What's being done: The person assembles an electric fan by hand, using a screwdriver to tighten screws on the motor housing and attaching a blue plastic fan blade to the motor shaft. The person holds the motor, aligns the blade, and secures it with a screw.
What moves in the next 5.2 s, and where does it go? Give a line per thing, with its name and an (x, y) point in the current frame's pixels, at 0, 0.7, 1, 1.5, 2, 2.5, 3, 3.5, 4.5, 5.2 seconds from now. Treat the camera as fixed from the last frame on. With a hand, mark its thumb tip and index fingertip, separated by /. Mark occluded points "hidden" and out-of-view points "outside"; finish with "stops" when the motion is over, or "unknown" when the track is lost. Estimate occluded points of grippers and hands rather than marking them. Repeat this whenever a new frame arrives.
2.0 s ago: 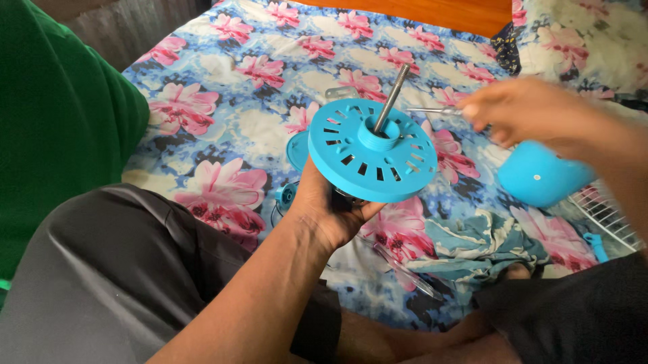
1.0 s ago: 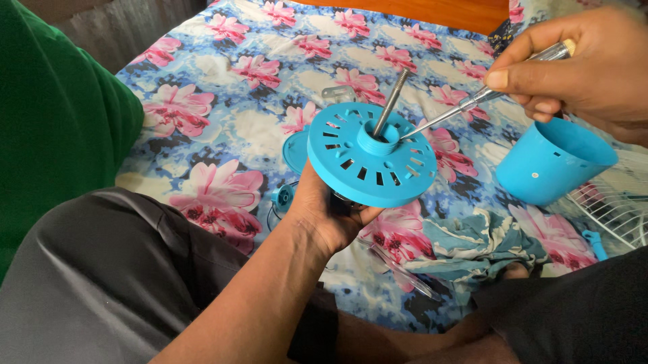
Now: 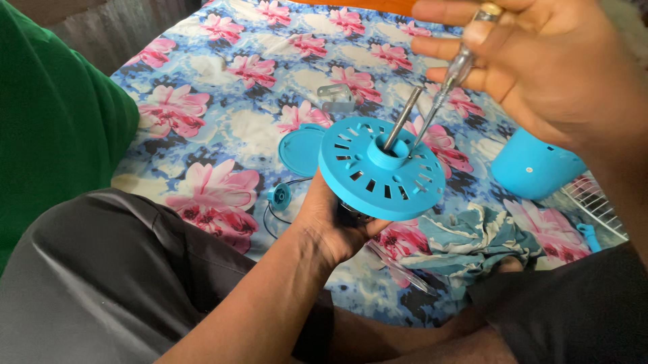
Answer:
fan motor with blue slotted cover and shaft: (381, 167) (392, 171) (385, 165) (385, 166) (387, 167) (390, 168) (388, 168) (391, 172) (379, 160) (374, 154)
clear-handled tester screwdriver: (453, 79) (472, 74) (465, 73) (467, 79) (460, 75) (467, 78) (471, 80) (468, 81) (606, 81) (482, 187)
small metal screw: (409, 158) (423, 160) (414, 154) (412, 154) (414, 157) (419, 158) (415, 159) (422, 161) (409, 150) (408, 146)
left hand: (340, 141)/(376, 162) (358, 147)/(388, 165) (346, 143)/(384, 156) (348, 146)/(383, 161) (353, 148)/(384, 163) (354, 147)/(386, 167) (351, 145)/(385, 164) (358, 151)/(387, 168) (342, 140)/(384, 157) (336, 136)/(378, 148)
right hand: (484, 22)/(464, 5) (485, 7)/outside (488, 13)/(468, 12) (510, 5)/(478, 37) outside/(474, 3) (479, 18)/(471, 11) (523, 33)/(479, 27) (510, 14)/(475, 21) (607, 10)/(597, 15) (437, 159)/(437, 160)

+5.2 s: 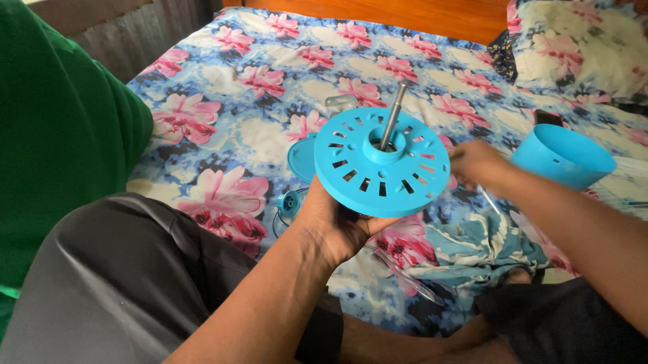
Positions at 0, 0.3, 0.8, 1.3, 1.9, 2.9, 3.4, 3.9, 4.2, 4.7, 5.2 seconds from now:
fan motor with blue slotted cover and shaft: (381, 162) (389, 165) (388, 165) (388, 166) (373, 150) (364, 152) (364, 153) (361, 156) (359, 154) (361, 157) (365, 164)
clear-handled tester screwdriver: (486, 196) (494, 108) (470, 139) (461, 135) (501, 161) (442, 165) (432, 161) (423, 163) (425, 159) (475, 116) (461, 122)
small metal screw: (413, 154) (421, 162) (419, 161) (419, 162) (405, 141) hidden hidden hidden hidden hidden hidden
small metal screw: hidden hidden hidden hidden hidden (388, 164) (387, 168) (385, 168) (384, 168) (381, 167) (383, 176)
left hand: (344, 144)/(384, 156) (351, 141)/(394, 162) (351, 143)/(392, 159) (357, 140)/(400, 158) (325, 132)/(375, 140) (325, 135)/(359, 140) (319, 140)/(350, 153) (320, 143)/(338, 158) (318, 141)/(343, 152) (315, 138)/(354, 145) (322, 145)/(360, 154)
right hand: (442, 168)/(441, 169) (442, 94)/(436, 89) (415, 122)/(414, 117) (412, 121)/(406, 115) (439, 133)/(438, 130) (396, 169)/(391, 155) (395, 173)/(389, 166) (389, 171)/(400, 176) (386, 169)/(386, 166) (520, 55)/(505, 67) (511, 58)/(493, 69)

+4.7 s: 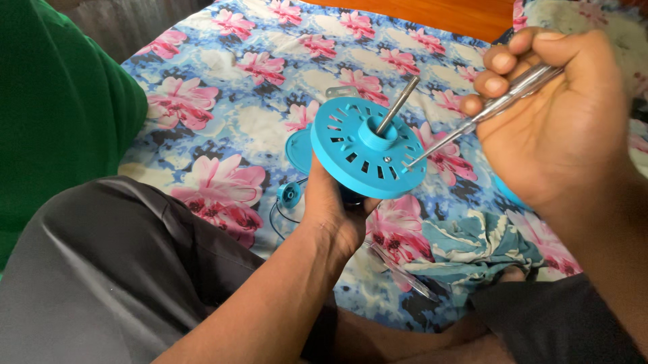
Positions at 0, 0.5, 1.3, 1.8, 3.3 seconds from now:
fan motor with blue slotted cover and shaft: (367, 148) (371, 156) (370, 159) (349, 155) (342, 169)
clear-handled tester screwdriver: (491, 109) (475, 115) (451, 107) (440, 149) (407, 203)
small metal screw: (387, 159) (390, 168) (390, 172) (369, 171) (355, 193)
left hand: (321, 126)/(360, 135) (328, 133)/(365, 145) (329, 138)/(360, 153) (315, 131)/(317, 151) (312, 128)/(315, 138)
right hand: (544, 46)/(527, 58) (534, 49)/(514, 60) (476, 58)/(458, 33) (460, 133)/(466, 141) (418, 207)/(425, 220)

